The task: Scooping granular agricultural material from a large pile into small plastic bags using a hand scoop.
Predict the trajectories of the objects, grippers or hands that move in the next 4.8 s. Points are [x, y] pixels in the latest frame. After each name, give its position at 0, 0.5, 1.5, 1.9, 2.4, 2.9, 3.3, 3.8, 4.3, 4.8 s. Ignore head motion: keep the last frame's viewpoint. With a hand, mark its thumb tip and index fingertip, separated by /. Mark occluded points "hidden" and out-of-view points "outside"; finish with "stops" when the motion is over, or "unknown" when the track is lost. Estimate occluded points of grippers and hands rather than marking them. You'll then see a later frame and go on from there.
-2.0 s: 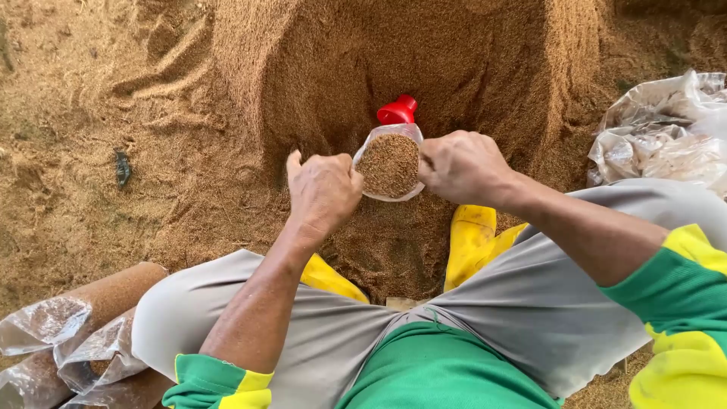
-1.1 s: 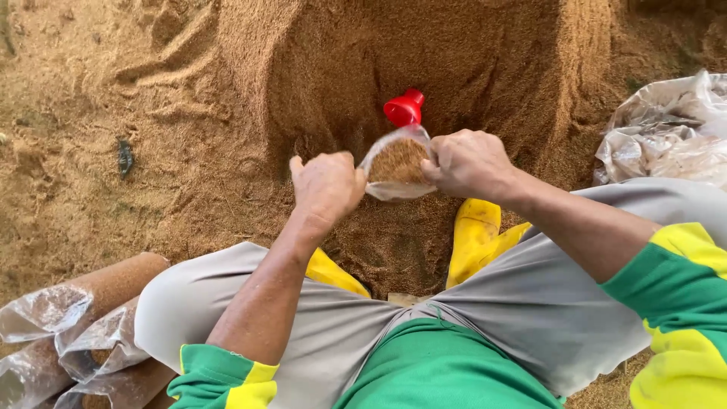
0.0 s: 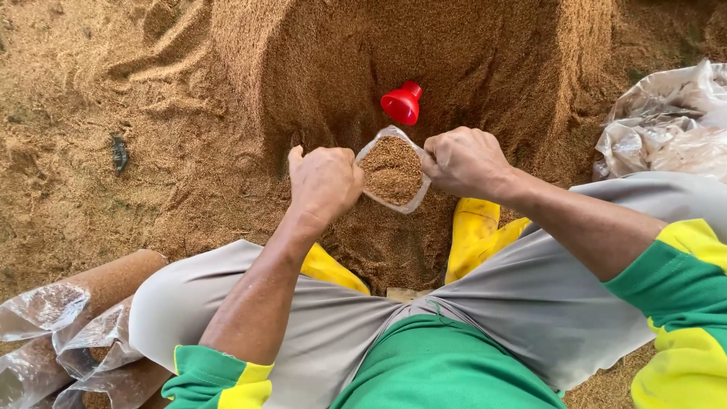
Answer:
clear plastic bag of brown granules: [392, 170] [387, 156] [390, 157] [393, 165] [396, 172] [390, 169] [395, 163] stops
left hand: [353, 166]/[351, 175] [348, 161]/[349, 172] [358, 158]/[355, 173] [370, 178]/[360, 185] [363, 179]/[359, 190] [362, 175]/[360, 184] [360, 166]/[361, 180] stops
right hand: [430, 154]/[440, 174] [427, 155]/[437, 175] [427, 157]/[439, 177] [423, 164]/[435, 183] [421, 165]/[433, 184] [418, 168]/[433, 188] [431, 150]/[441, 171] [433, 149]/[441, 170] [434, 149]/[440, 165] [426, 158]/[436, 178]

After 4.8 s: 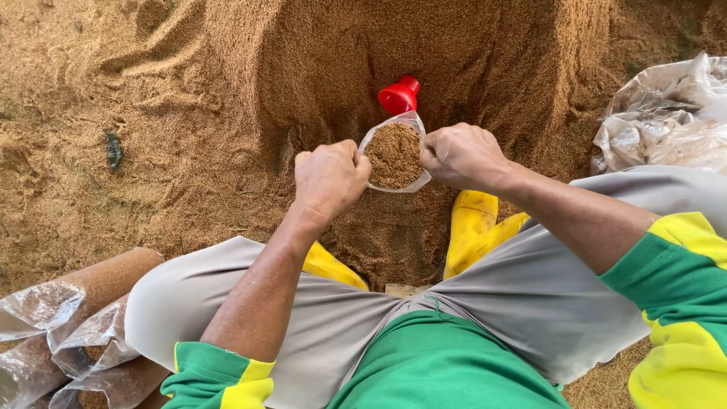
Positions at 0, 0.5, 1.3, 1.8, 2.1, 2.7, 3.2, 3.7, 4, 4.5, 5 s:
clear plastic bag of brown granules: [394, 153] [390, 146] [393, 150] [392, 142] [392, 147] [394, 144] [400, 144] [395, 138] [393, 134] stops
red plastic scoop: [400, 95] [400, 95] [400, 95] [400, 95] [400, 95] [400, 95] [400, 95] [400, 95] [392, 82] [389, 76] [391, 62]
left hand: [360, 156]/[358, 170] [355, 159]/[356, 173] [364, 163]/[357, 178] [347, 144]/[350, 157] [354, 156]/[356, 169] [359, 158]/[359, 174] [358, 158]/[362, 173] [364, 157]/[355, 173] [364, 156]/[353, 173] [369, 155]/[356, 171] [372, 157]/[359, 172]
right hand: [426, 152]/[436, 172] [433, 147]/[440, 168] [431, 153]/[441, 170] [433, 146]/[438, 169] [434, 142]/[437, 165] [431, 145]/[436, 164] [438, 127]/[435, 150] [436, 99]/[406, 93] [417, 89]/[400, 85] [413, 90]/[408, 80] [407, 83]/[407, 88]

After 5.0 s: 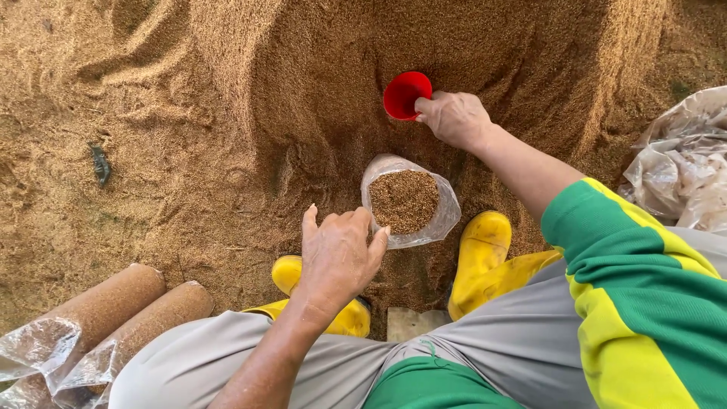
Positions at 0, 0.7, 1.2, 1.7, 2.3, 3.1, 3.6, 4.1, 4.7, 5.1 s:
clear plastic bag of brown granules: [409, 202] [405, 199] [408, 201] [412, 233] [412, 233] [412, 233] [412, 233] [415, 215] [423, 233] [412, 238]
red plastic scoop: [407, 95] [442, 62] [466, 45] [478, 107] [411, 210] [441, 283] [434, 208] [466, 154] stops
left hand: [383, 228]/[368, 240] [384, 229]/[371, 235] [388, 227]/[373, 239] [378, 201]/[363, 210] [399, 217]/[386, 228] [292, 181]/[277, 181] [345, 198]/[325, 201] [381, 213]/[363, 233] [376, 232]/[370, 240] [364, 220]/[363, 223]
right hand: [423, 110]/[423, 114] [450, 49]/[456, 50] [470, 38]/[487, 42] [488, 96]/[506, 106] [421, 203]/[429, 185] [456, 244]/[459, 243] [469, 162]/[454, 199] [442, 191]/[461, 186] [453, 213]/[473, 226] [453, 212]/[475, 230]

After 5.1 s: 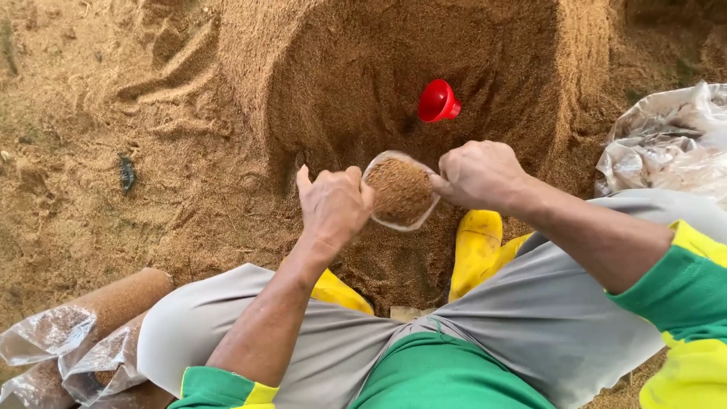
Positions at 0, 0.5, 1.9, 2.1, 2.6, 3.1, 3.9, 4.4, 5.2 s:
clear plastic bag of brown granules: [400, 191] [405, 190] [399, 175] [405, 179] [401, 175] [402, 170] [406, 179] [405, 176] [405, 189]
left hand: [358, 183]/[358, 191] [365, 184]/[348, 198] [356, 172]/[354, 183] [368, 183]/[364, 199] [356, 166]/[357, 177] [357, 171]/[359, 181] [376, 181]/[363, 199] [379, 195]/[373, 206] [374, 183]/[368, 197]

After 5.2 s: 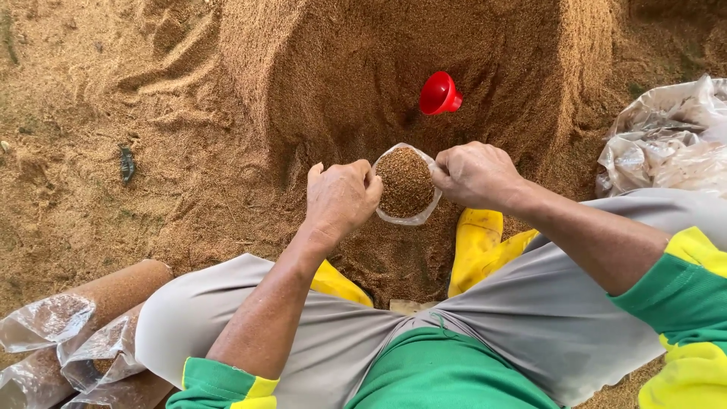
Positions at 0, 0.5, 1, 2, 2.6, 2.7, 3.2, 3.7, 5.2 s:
clear plastic bag of brown granules: [406, 183] [401, 177] [406, 180] [406, 161] [401, 161] [409, 163] [408, 166] [402, 155] [403, 168]
left hand: [374, 177]/[368, 191] [376, 175]/[365, 190] [396, 195]/[375, 196] [363, 167]/[364, 184] [364, 170]/[365, 183] [371, 177]/[366, 192] [377, 181]/[370, 194] [364, 172]/[364, 187] [362, 165]/[363, 180]
right hand: [439, 170]/[447, 193] [441, 167]/[449, 191] [437, 174]/[447, 195] [447, 159]/[454, 182] [442, 159]/[451, 180] [439, 161]/[448, 181] [436, 158]/[449, 178] [445, 151]/[453, 170] [442, 166]/[449, 189]

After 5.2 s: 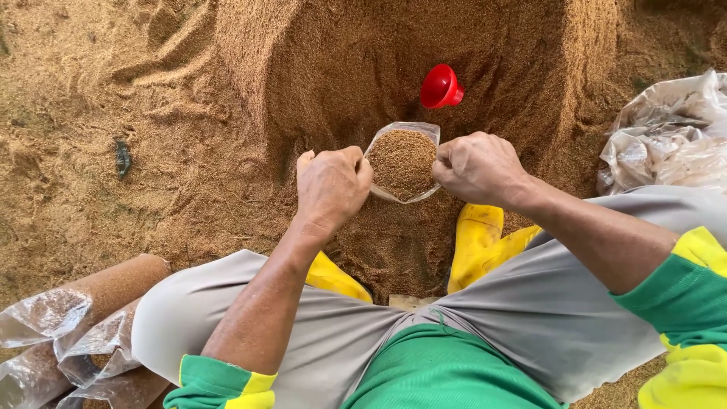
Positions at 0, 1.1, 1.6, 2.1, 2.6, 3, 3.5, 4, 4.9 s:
left hand: [361, 159]/[362, 174] [368, 168]/[364, 181] [371, 172]/[364, 186] [370, 177]/[367, 189] [367, 166]/[369, 180] [375, 172]/[371, 182] [375, 171]/[373, 181] [379, 176]/[373, 185] [383, 177]/[375, 189]

